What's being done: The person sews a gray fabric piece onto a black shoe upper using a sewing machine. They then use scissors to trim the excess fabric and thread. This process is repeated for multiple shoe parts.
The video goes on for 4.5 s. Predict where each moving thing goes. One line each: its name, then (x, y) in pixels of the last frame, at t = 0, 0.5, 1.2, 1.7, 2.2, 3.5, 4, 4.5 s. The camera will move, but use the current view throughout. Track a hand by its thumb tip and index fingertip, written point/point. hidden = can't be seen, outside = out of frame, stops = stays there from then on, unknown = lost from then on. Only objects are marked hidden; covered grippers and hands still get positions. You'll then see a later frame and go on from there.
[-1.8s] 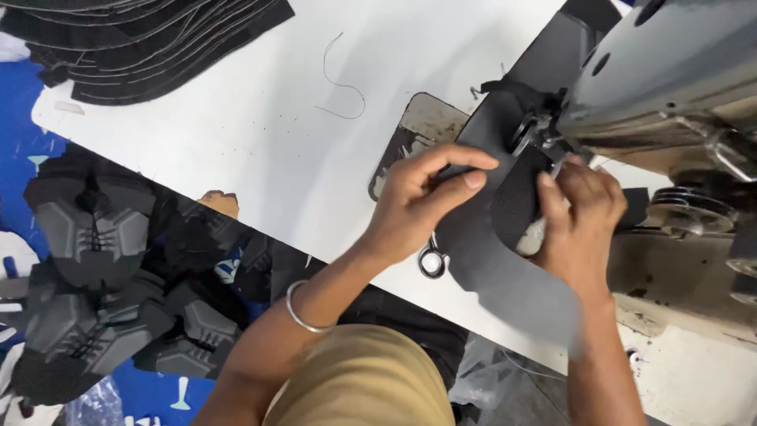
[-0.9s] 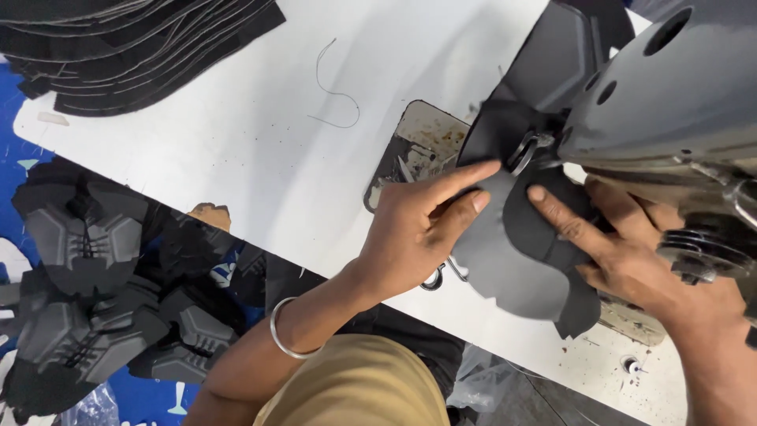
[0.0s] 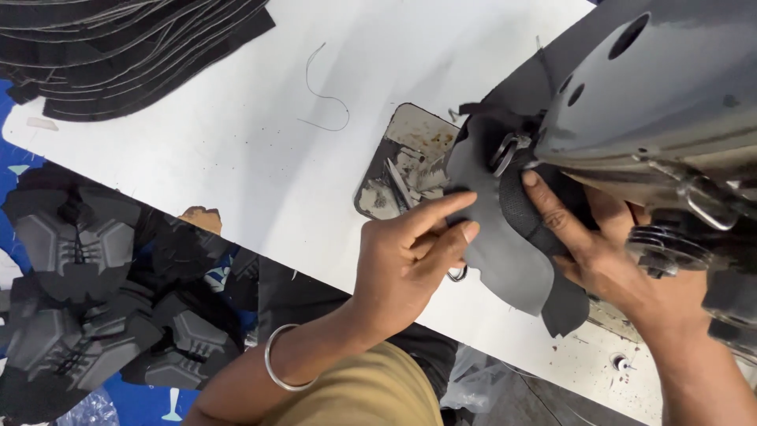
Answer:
black shoe upper with gray trim: (523, 199) (524, 196) (527, 189) (525, 194) (530, 196) (562, 218) (535, 225) (538, 217)
left hand: (473, 235)/(474, 198) (469, 222)/(477, 180) (473, 212)/(482, 181) (469, 205)/(476, 199) (479, 212)/(486, 199) (460, 197)/(480, 187) (445, 213)/(429, 212) (449, 210)/(424, 220)
right hand: (574, 257)/(537, 182) (559, 272)/(537, 190) (535, 276)/(543, 183) (525, 284)/(548, 184) (504, 279)/(544, 188) (431, 259)/(547, 201) (500, 268)/(532, 235) (506, 267)/(532, 231)

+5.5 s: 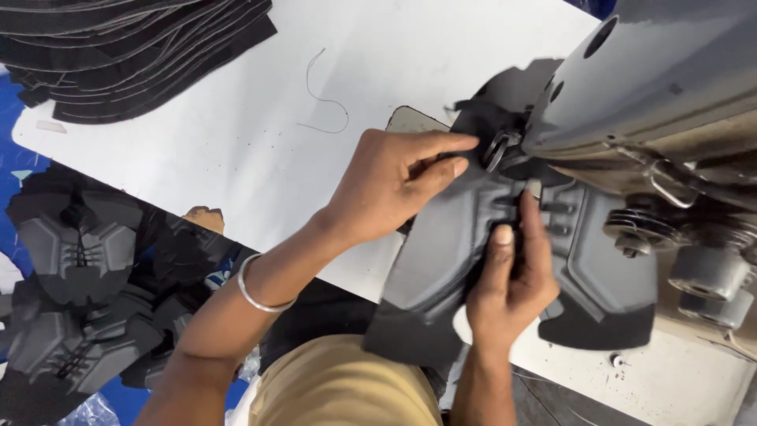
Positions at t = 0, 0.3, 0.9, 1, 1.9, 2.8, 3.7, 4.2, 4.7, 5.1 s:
black shoe upper with gray trim: (509, 195) (516, 180) (525, 122) (524, 113) (528, 59) (517, 58) (520, 83) stops
black shoe upper: hidden hidden hidden hidden hidden outside outside outside (341, 97) (494, 279)
curved gray fabric piece: hidden hidden (535, 291) (535, 291) (535, 291) (535, 291) (535, 291) (684, 268) outside (710, 374)
black-handled scissors: (422, 257) (422, 257) (422, 257) (422, 257) (401, 236) (408, 239) (410, 178) stops
left hand: (462, 167)/(473, 142) (474, 165)/(474, 138) (471, 176)/(479, 148) (464, 171)/(475, 143) (426, 82)/(430, 25) (404, 48)/(413, 48) outside outside unknown
right hand: (505, 227)/(533, 197) (545, 199)/(564, 168) (571, 170)/(587, 153) (578, 165)/(589, 147) (428, 275)/(440, 264) (428, 278)/(440, 267) unknown

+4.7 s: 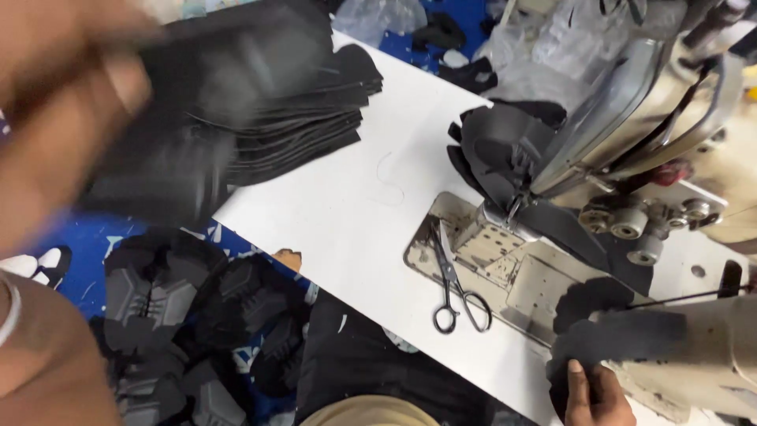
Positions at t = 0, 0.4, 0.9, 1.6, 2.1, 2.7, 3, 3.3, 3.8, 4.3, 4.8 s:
black shoe upper: (379, 171) (483, 311) (465, 315) (476, 313) (472, 310) (471, 315) (450, 324) (450, 357) (480, 354) (478, 364) (473, 361)
curved gray fabric piece: (597, 341) (654, 381) (429, 243) (385, 230) (383, 229) (388, 228) (409, 227) (432, 287) (447, 295) (427, 263) (431, 255)
right hand: (576, 365)/(588, 365) outside (483, 312)/(486, 326) (429, 290)/(434, 295) (424, 287)/(428, 298) (420, 288)/(425, 301) (465, 299)/(475, 288) (498, 333)/(482, 305) (527, 332)/(513, 312) (517, 329)/(517, 314) (509, 318)/(509, 311)

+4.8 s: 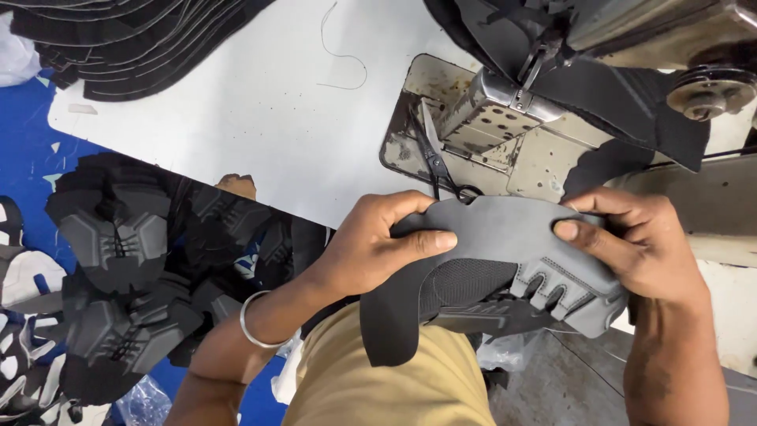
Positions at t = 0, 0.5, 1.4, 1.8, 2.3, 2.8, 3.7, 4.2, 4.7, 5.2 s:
black shoe upper: (515, 290) (520, 285) (533, 290) (516, 289) (516, 243) (493, 157) (516, 126) (524, 87) (522, 99) (526, 46)
curved gray fabric piece: (455, 231) (460, 233) (480, 241) (438, 243) (452, 240) (404, 133) (409, 140) (452, 147) (471, 149) (476, 125)
black-handled scissors: (434, 160) (434, 160) (434, 160) (434, 160) (434, 160) hidden hidden hidden hidden (420, 186)
left hand: (452, 242)/(449, 225) (447, 241)/(447, 236) (481, 252)/(514, 197) (456, 236)/(483, 200) (432, 242)/(480, 211) (457, 104)/(486, 75) (466, 78)/(492, 43) (474, 76)/(484, 34) (477, 87)/(485, 56) (415, 72)/(411, 26)
right hand: (561, 231)/(560, 220) (560, 235)/(555, 224) (556, 241)/(552, 224) (566, 240)/(538, 216) (556, 228)/(557, 203) (570, 90)/(592, 83) (654, 79)/(673, 62) (518, 165)/(510, 129) (560, 152)/(530, 110) (418, 205)/(446, 175)

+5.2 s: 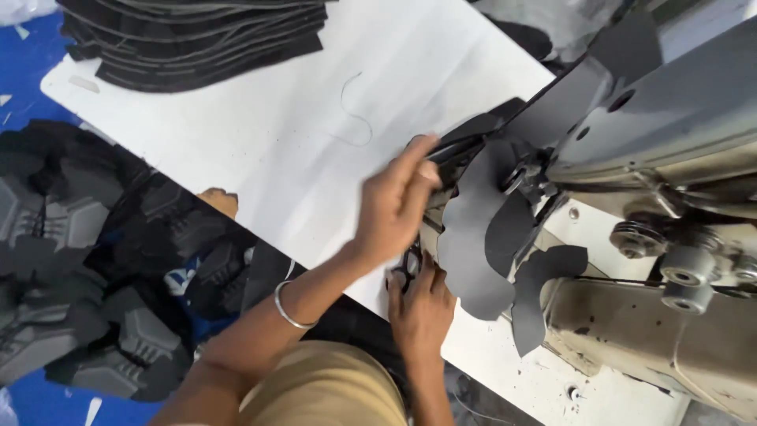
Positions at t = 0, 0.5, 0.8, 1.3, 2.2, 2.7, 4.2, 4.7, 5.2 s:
black shoe upper with gray trim: (473, 133) (425, 115) (418, 121) (425, 109) hidden hidden hidden hidden hidden
black shoe upper: (526, 201) (526, 201) (526, 201) (526, 201) (510, 214) (508, 230) (514, 227) (516, 227) (512, 221)
curved gray fabric piece: (467, 231) (467, 231) (467, 231) (467, 231) (466, 251) (463, 249) (477, 241) (482, 238) (482, 230)
black-handled scissors: (410, 263) (417, 255) (409, 204) (457, 206) (449, 162) stops
left hand: (442, 178)/(448, 144) (418, 167)/(412, 168) (424, 169)/(416, 165) (424, 137)/(408, 140) (467, 201)/(472, 189) (477, 205)/(483, 190) (479, 229)/(486, 201) (479, 240)/(483, 213) (478, 231)/(483, 206)
right hand: (396, 275)/(426, 256) (403, 289)/(418, 262) (398, 222)/(418, 199) (402, 236)/(415, 217) (438, 299)/(447, 290) (510, 253)/(511, 211) (536, 289)/(506, 221) (535, 278)/(514, 217) (524, 284)/(517, 213)

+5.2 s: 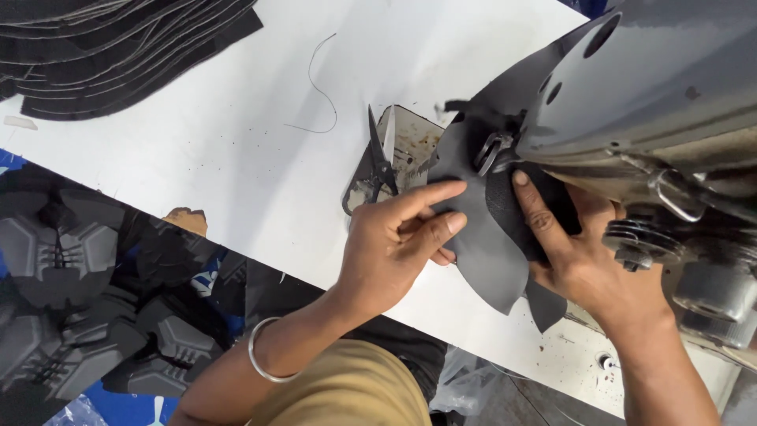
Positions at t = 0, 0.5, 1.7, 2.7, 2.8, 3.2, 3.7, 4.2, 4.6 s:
black shoe upper: (509, 195) (512, 195) (512, 191) (520, 188) (521, 189) (531, 198) (537, 210) (533, 221) (512, 218)
curved gray fabric piece: (473, 213) (473, 218) (476, 216) (470, 201) (470, 201) (472, 191) (469, 184) (474, 185) (456, 167)
left hand: (458, 223)/(464, 187) (455, 205)/(465, 167) (447, 217)/(455, 202) (441, 216)/(450, 198) (441, 215)/(451, 198) (438, 213)/(445, 197) (435, 194)/(456, 176) (434, 190)/(459, 175) (434, 186)/(433, 158)
right hand: (543, 261)/(518, 182) (524, 268)/(528, 188) (493, 271)/(533, 181) (464, 280)/(519, 189) (454, 271)/(521, 189) (423, 255)/(520, 191) (410, 247)/(525, 201) (403, 253)/(523, 207) (479, 266)/(512, 234)

